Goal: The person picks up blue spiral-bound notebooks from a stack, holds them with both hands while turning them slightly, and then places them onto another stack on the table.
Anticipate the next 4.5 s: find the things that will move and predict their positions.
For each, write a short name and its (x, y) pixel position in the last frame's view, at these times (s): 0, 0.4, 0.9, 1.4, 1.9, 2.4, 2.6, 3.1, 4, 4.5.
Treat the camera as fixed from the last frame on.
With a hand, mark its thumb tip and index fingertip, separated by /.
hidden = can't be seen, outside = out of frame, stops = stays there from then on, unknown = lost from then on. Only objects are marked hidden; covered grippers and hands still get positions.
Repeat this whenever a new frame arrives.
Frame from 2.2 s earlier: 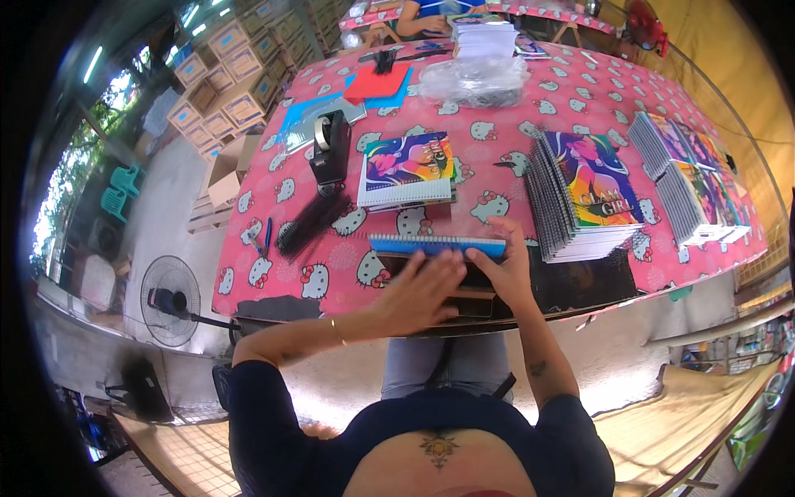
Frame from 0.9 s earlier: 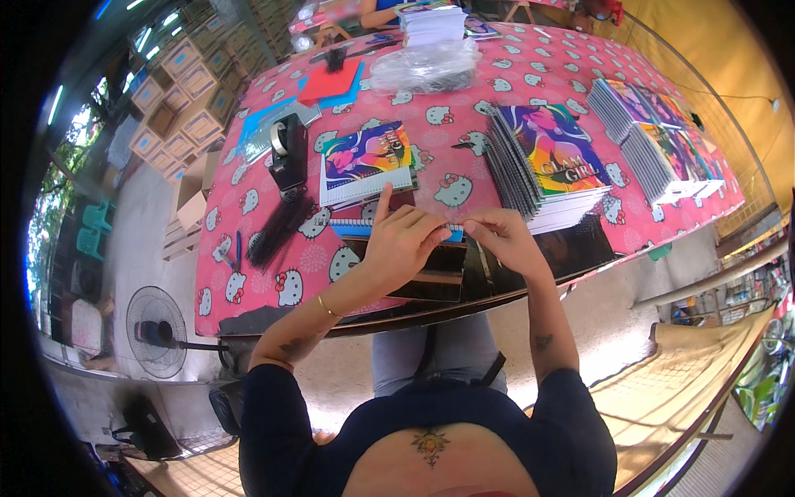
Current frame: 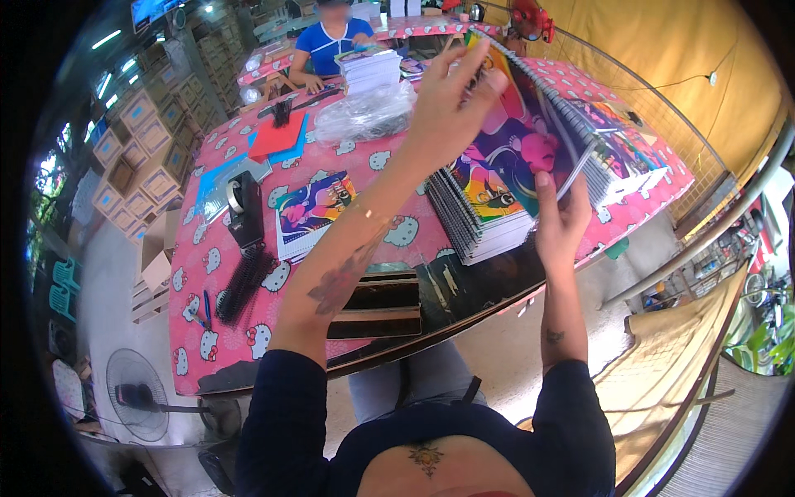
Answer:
colourful spiral notebook with blue back: (528, 130) (491, 177) (486, 172) stops
colourful spiral notebook with blue back: (314, 207) (314, 207) (314, 206) (307, 215) (373, 246) (361, 266) (360, 279) (343, 280) (343, 280) (357, 275)
left hand: (495, 74)/(483, 46) (488, 163)/(492, 141) (328, 240)/(326, 223) (309, 242)/(316, 227) (381, 232)/(401, 206) (367, 267)/(375, 242) (315, 277)/(285, 250) (439, 225)/(403, 194) (259, 253)/(252, 243) (259, 281)/(254, 276)
right hand: (536, 177)/(553, 151) (498, 204)/(533, 173) (477, 220)/(491, 193) (411, 269)/(405, 247) (428, 272)/(430, 251) (414, 279)/(417, 244) (400, 284)/(410, 246) (518, 126)/(524, 107) (533, 167)/(525, 133) (312, 285)/(308, 277)

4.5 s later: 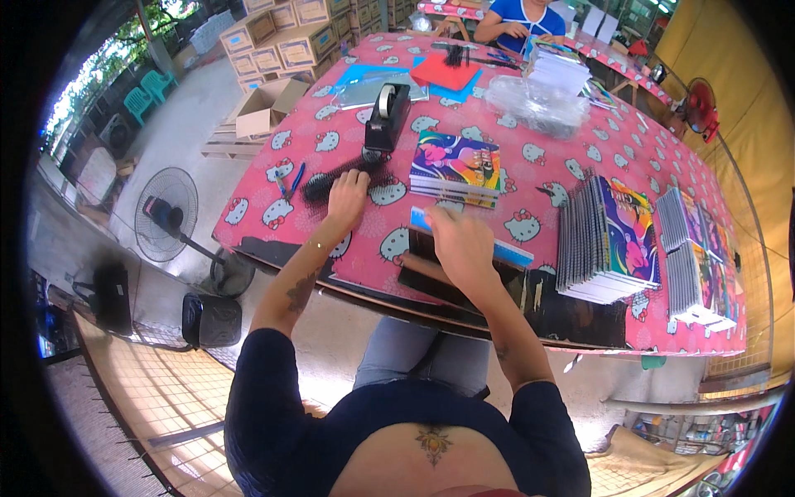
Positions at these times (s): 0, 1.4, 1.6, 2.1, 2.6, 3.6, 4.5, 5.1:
black spiral binding coil: hidden (369, 223) (372, 216) (370, 211) (384, 218) (423, 227) (450, 232) (461, 225)
left hand: (368, 185)/(365, 178) (409, 224)/(406, 215) (417, 231)/(418, 215) (422, 230)/(420, 211) (440, 250)/(429, 194) (474, 258)/(471, 204) (476, 321)/(495, 277) (499, 283)/(508, 229)
right hand: (432, 222)/(432, 214) (429, 232)/(433, 226) (431, 233)/(431, 225) (446, 234)/(447, 226) (459, 241)/(455, 223) (483, 249)/(482, 230) (501, 265)/(514, 249) (495, 267)/(492, 252)

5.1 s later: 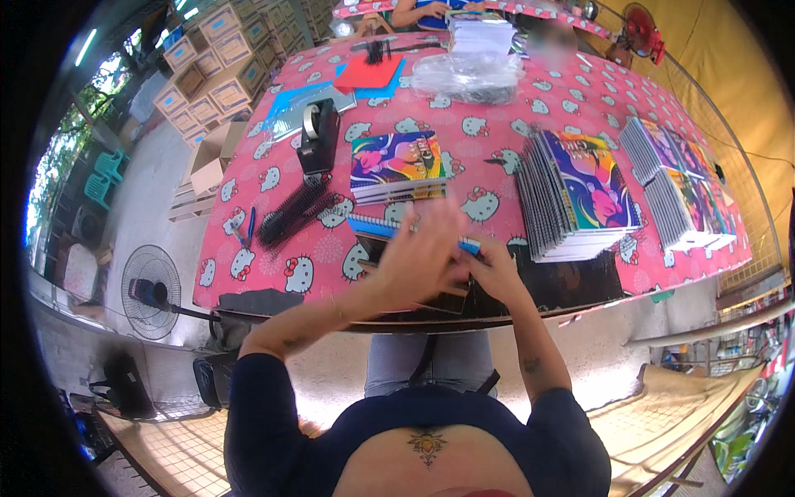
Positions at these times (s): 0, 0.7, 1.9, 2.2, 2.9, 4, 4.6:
colourful spiral notebook with blue back: (412, 235) (411, 234) (590, 177) stops
colourful spiral notebook with blue back: (396, 158) (396, 158) (396, 158) (389, 161) (465, 219) (448, 241) (446, 237)
left hand: (465, 273)/(457, 216) (458, 246)/(453, 233) (448, 166)/(467, 146) (366, 192)/(376, 180) (424, 194)/(444, 180) (319, 215)/(312, 203) (359, 239)/(359, 224)
right hand: (458, 257)/(450, 242) (479, 246)/(476, 239) (677, 289)/(672, 282) (633, 282)/(624, 282) (471, 244)/(476, 233) (471, 251)/(488, 223) (393, 239)/(393, 227)

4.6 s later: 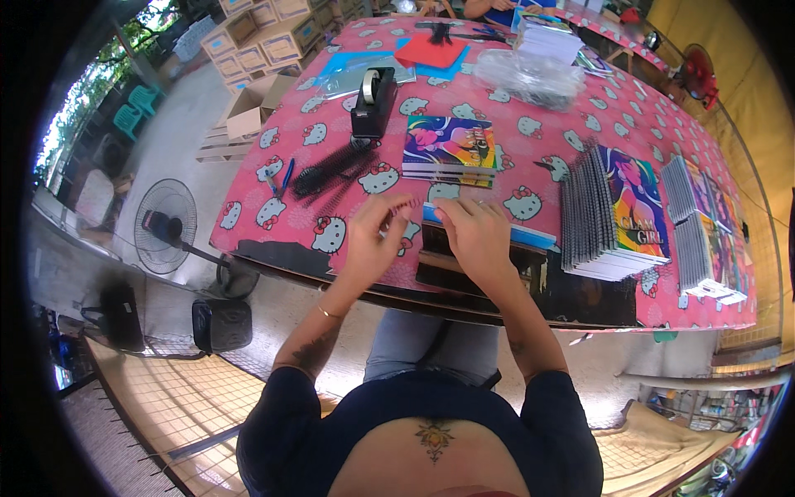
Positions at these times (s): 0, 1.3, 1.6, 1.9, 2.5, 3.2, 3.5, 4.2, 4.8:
colourful spiral notebook with blue back: (489, 227) (489, 227) (482, 231) (480, 232) (488, 233) (462, 228) (456, 223) stops
black spiral binding coil: (370, 207) (379, 207) (415, 207) (425, 211) (440, 211) (446, 217) (449, 214) (457, 210) (459, 212)
left hand: (406, 210)/(409, 196) (446, 244)/(431, 194) (448, 277)/(448, 231) (448, 277)/(455, 228) (467, 258)/(476, 207) (470, 275)/(482, 219) (478, 263)/(484, 209) (492, 270)/(501, 221) (494, 239)/(500, 230)
right hand: (439, 218)/(442, 206) (467, 218)/(464, 208) (483, 233)/(478, 217) (478, 232)/(475, 217) (512, 249)/(529, 208) (495, 246)/(498, 225) (489, 247)/(487, 229) (502, 246)/(505, 231) (513, 242)/(517, 238)

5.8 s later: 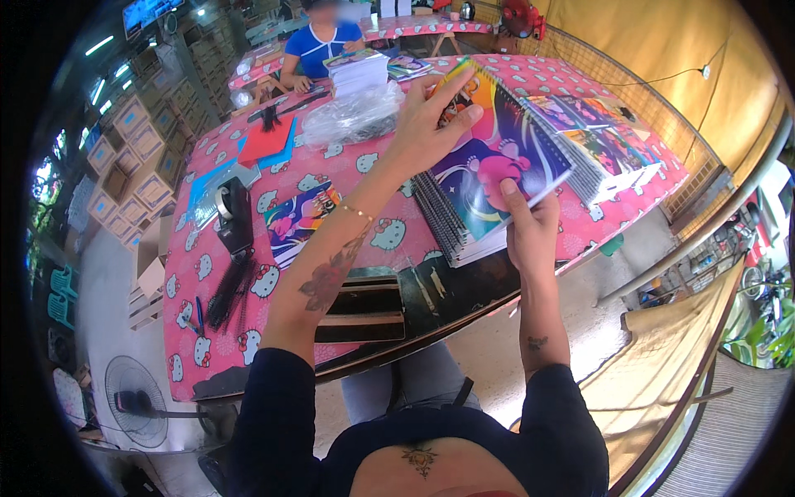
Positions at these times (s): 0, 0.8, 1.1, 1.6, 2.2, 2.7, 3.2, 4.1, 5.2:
colourful spiral notebook with blue back: (503, 143) (474, 168) stops
colourful spiral notebook with blue back: (304, 217) (302, 217) (308, 213) (355, 263) (352, 278) (345, 277) (347, 277) (355, 275) (342, 280)
black spiral binding coil: hidden hidden hidden hidden hidden (263, 294) (265, 294) (270, 290) (290, 290)
left hand: (479, 117)/(469, 73) (308, 248)/(307, 231) (306, 221)/(309, 207) (341, 254)/(356, 231) (257, 284)/(249, 274) (293, 286)/(291, 273) (300, 285)/(294, 276) (323, 280)/(305, 255) (337, 286)/(300, 251)
right hand: (510, 186)/(509, 165) (459, 214)/(464, 188) (405, 255)/(409, 216) (388, 284)/(389, 264) (394, 277)/(400, 245) (315, 283)/(312, 271) (316, 280)/(316, 273) (329, 282)/(326, 277) (359, 277)/(350, 268)

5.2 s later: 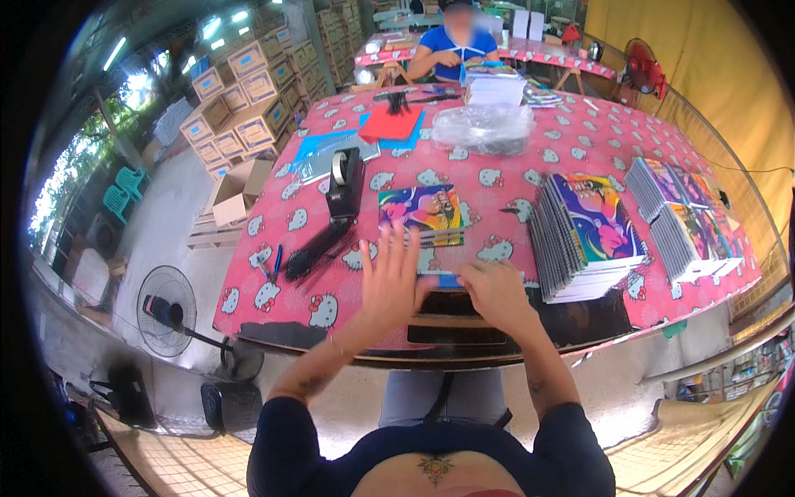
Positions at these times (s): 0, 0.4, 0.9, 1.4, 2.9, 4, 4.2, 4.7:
colourful spiral notebook with blue back: (455, 281) (462, 286) (456, 288) (454, 284) (441, 280) (600, 214) stops
black spiral binding coil: (388, 272) (412, 274) (421, 274) (434, 273) (436, 273) hidden hidden hidden
left hand: (434, 283)/(411, 239) (444, 330)/(435, 286) (453, 332)/(450, 288) (457, 317)/(457, 265) (475, 285)/(472, 278) (557, 224)/(582, 223) (558, 235)/(587, 232) (411, 237)/(418, 225)
right hand: (461, 282)/(456, 271) (462, 287)/(457, 276) (478, 292)/(488, 255) (475, 294)/(490, 265) (496, 288)/(491, 281) (626, 256)/(639, 238) (624, 258)/(639, 240) (616, 298)/(629, 281)

